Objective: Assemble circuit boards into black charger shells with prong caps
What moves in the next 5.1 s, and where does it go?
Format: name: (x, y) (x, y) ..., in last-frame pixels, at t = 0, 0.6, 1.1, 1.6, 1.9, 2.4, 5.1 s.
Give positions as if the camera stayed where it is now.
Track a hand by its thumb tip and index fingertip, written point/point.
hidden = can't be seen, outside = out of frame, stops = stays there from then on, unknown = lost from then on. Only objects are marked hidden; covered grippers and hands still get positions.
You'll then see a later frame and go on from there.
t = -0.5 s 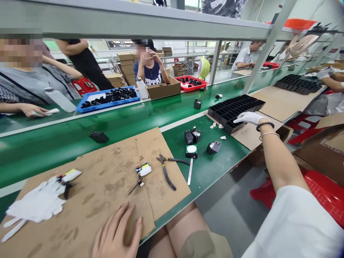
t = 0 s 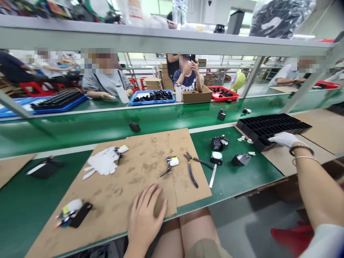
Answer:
row of black charger shells: (264, 142) (146, 149) (133, 156) stops
right hand: (266, 123)/(267, 124) (142, 152)/(148, 148) (125, 157)/(128, 150) unknown

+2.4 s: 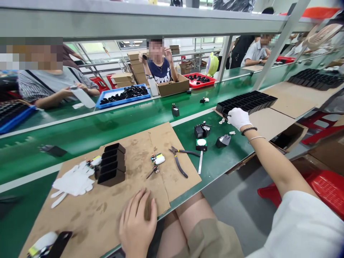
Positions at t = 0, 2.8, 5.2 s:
row of black charger shells: (234, 115) hidden (125, 157)

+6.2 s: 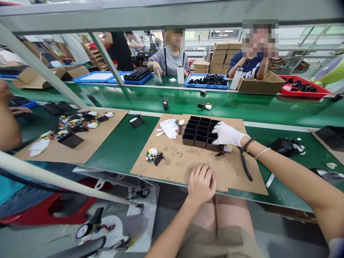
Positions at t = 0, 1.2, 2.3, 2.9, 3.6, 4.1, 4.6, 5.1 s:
black charger shell: (212, 145) (201, 176) (203, 184) (219, 186) (222, 193) (222, 194) (220, 193) (219, 192)
circuit board with prong cap: (226, 148) (224, 147) (243, 185) (251, 196) (236, 201) (233, 200) (231, 201) (230, 198)
left hand: (211, 175)/(213, 172) (202, 186)/(203, 174) (216, 188)/(201, 180) (223, 200)/(216, 172) (221, 201)/(229, 179) (222, 200)/(230, 179) (220, 201)/(229, 180) (221, 202)/(225, 180)
right hand: (213, 143)/(212, 136) (226, 146)/(222, 139) (253, 182)/(238, 177) (256, 206)/(261, 192) (236, 208)/(238, 193) (235, 208)/(231, 200) (235, 208)/(231, 200) (235, 206)/(229, 196)

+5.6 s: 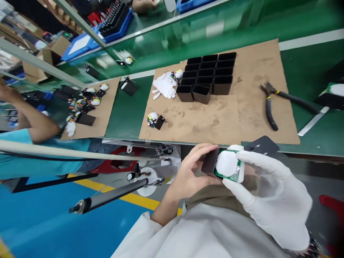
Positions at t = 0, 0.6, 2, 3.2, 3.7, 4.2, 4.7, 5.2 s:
black charger shell: (211, 163) (206, 166) (209, 165) (223, 166) (221, 131) (227, 123) (232, 118) (235, 117)
circuit board with prong cap: (233, 162) (223, 169) (224, 173) (219, 164) (230, 129) (236, 123) (241, 119) (246, 117)
left hand: (223, 182)/(218, 148) (214, 184)/(212, 150) (214, 180)/(213, 150) (218, 198)/(225, 152) (232, 137)/(225, 120) (228, 134)/(230, 119) (193, 127)/(190, 120) (194, 127)/(192, 121)

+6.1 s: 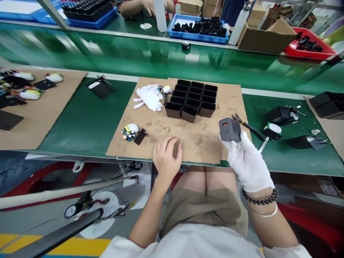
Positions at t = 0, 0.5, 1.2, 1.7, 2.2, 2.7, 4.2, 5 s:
black charger shell: (230, 130) (216, 108) (174, 43) stops
circuit board with prong cap: (131, 133) (131, 133) (131, 133) (131, 133) (128, 134) (125, 134) (212, 136) (242, 157)
left hand: (178, 144)/(179, 140) (177, 145)/(181, 143) (177, 145)/(180, 144) (176, 146)/(180, 146) (150, 132)/(143, 121) (123, 143)/(104, 129) unknown

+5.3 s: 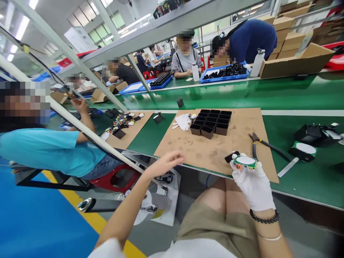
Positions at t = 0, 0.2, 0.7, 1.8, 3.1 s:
circuit board with prong cap: (245, 163) (244, 167) (254, 169) (227, 179) (229, 179)
black charger shell: (207, 132) (209, 134) (215, 152) (211, 171) (214, 173)
left hand: (192, 151)/(193, 148) (205, 137)/(206, 133) (222, 161)/(212, 144) (211, 179)/(225, 155) (219, 185)/(232, 162)
right hand: (257, 161)/(245, 155) (254, 165)/(244, 158) (266, 168)/(253, 160) (229, 190)/(234, 175) (229, 190)/(236, 176)

